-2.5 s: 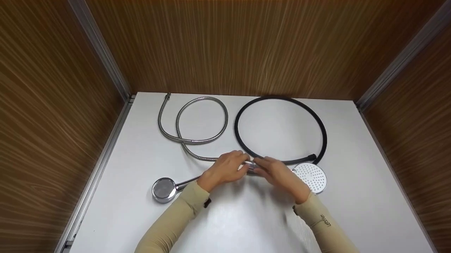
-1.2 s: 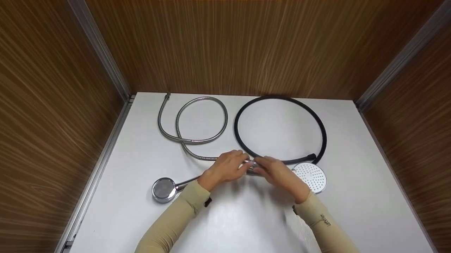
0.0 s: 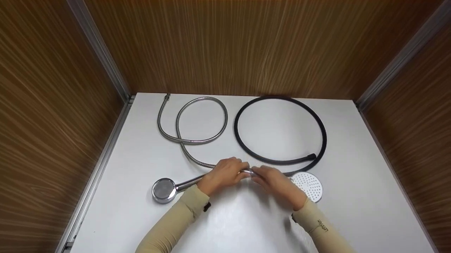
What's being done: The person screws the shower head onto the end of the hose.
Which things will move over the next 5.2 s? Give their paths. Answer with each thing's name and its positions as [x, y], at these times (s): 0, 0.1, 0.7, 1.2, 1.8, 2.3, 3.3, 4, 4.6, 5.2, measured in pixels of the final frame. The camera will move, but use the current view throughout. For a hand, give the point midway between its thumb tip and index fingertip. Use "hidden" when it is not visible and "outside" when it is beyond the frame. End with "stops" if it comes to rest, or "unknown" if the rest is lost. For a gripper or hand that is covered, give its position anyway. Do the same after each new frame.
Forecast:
large white-faced shower head: [297, 182] [297, 185] [296, 192] [296, 193] [303, 190] stops
small chrome shower head: [174, 188] [174, 188] [174, 188] [174, 188] [174, 188] [174, 188] [169, 184] [172, 184] [181, 171] [195, 161]
left hand: [252, 172] [252, 175] [253, 178] [253, 179] [251, 176] [229, 180] [208, 194] [212, 190] [223, 173] [236, 164]
right hand: [254, 175] [253, 175] [253, 180] [254, 180] [252, 174] [256, 167] [256, 171] [253, 171] [252, 166] [249, 165]

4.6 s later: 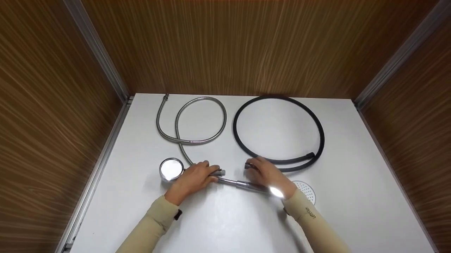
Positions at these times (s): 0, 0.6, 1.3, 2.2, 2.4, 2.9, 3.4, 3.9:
small chrome shower head: [180, 171] [194, 161] [200, 160] stops
left hand: [223, 173] [235, 163] [241, 166] stops

